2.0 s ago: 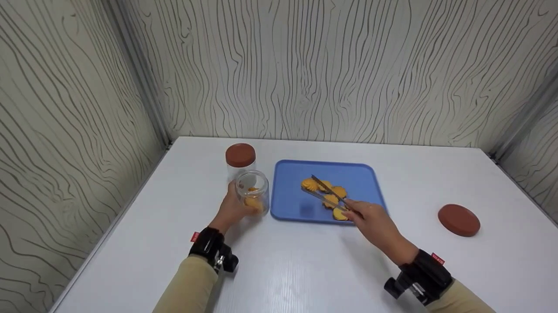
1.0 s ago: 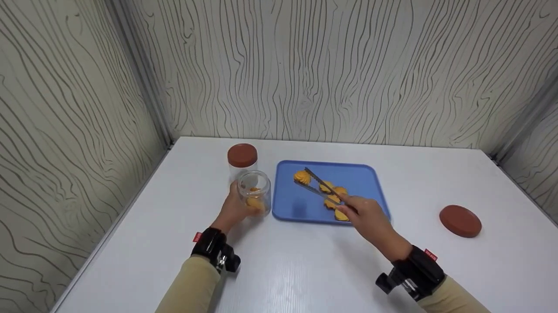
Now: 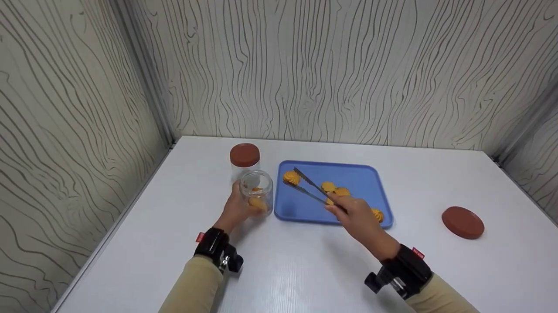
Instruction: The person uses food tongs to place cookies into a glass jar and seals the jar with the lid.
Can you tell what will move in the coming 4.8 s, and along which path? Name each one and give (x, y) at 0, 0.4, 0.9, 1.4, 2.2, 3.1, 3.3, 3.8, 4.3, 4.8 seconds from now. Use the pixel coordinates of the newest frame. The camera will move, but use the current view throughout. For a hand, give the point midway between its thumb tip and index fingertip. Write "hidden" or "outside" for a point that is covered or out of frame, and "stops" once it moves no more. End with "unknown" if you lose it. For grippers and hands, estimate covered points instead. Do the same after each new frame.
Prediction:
metal food tongs: (313, 189) (307, 188) (301, 189) (298, 189) (289, 189) (282, 186) (286, 186) (300, 187) (311, 186) (324, 183)
round swirl cookie: (291, 178) (284, 177) (278, 178) (275, 179) (267, 179) (257, 191) hidden hidden hidden hidden
right hand: (333, 209) (326, 208) (319, 208) (316, 208) (307, 207) (299, 204) (303, 204) (318, 206) (329, 205) (342, 203)

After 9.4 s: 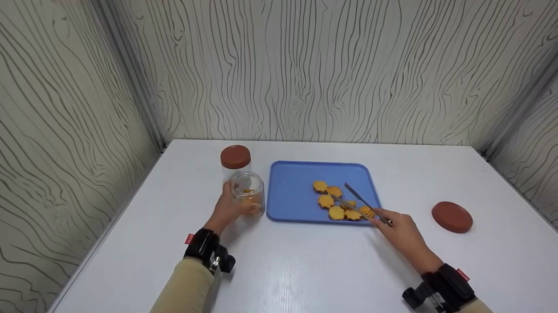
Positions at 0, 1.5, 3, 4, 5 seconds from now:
metal food tongs: (363, 205) (368, 211) (350, 189) (327, 183) (311, 181)
flower-shaped cookie: (348, 205) (349, 204) (330, 175) (307, 171) (292, 169)
right hand: (378, 222) (384, 229) (367, 209) (345, 204) (330, 201)

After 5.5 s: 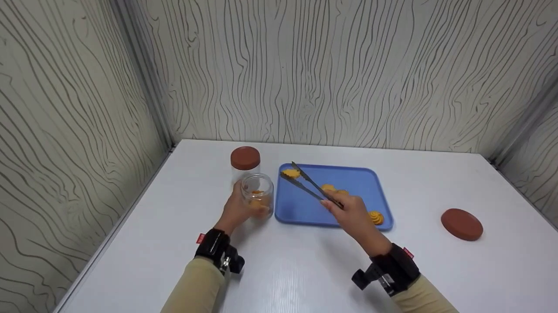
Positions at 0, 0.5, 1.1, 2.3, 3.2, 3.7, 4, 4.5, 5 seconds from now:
metal food tongs: (311, 185) (302, 186) (293, 188) (282, 188) (293, 187) (301, 187) (305, 188) (313, 188) (318, 188)
flower-shaped cookie: (291, 173) (282, 174) (272, 177) (258, 201) stops
right hand: (329, 205) (320, 205) (310, 207) (297, 206) (310, 206) (318, 206) (322, 207) (329, 206) (334, 207)

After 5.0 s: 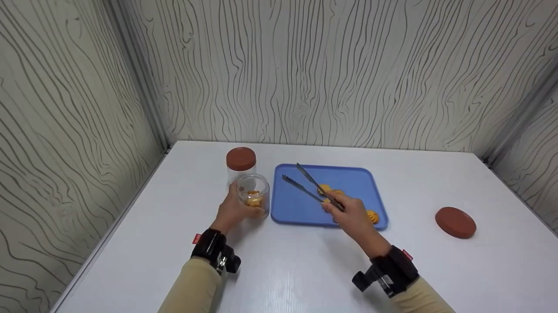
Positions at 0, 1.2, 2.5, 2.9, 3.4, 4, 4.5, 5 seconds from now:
metal food tongs: (313, 188) (335, 188) (354, 186) (357, 186) (364, 188) (373, 191) (379, 191) (384, 191)
right hand: (330, 206) (351, 207) (370, 208) (374, 208) (381, 209) (391, 211) (397, 211) (403, 211)

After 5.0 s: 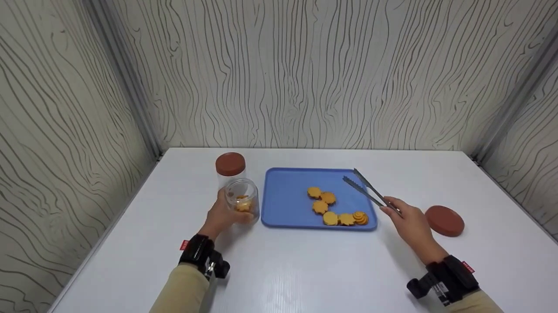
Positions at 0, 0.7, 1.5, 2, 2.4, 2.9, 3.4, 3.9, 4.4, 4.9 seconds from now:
metal food tongs: (372, 192) (375, 192) (377, 196) (378, 198) (378, 202) (377, 203) (378, 205) (382, 208) stops
right hand: (391, 211) (394, 211) (395, 213) (394, 215) (394, 217) (394, 219) (393, 220) (406, 210) (433, 216) (438, 221)

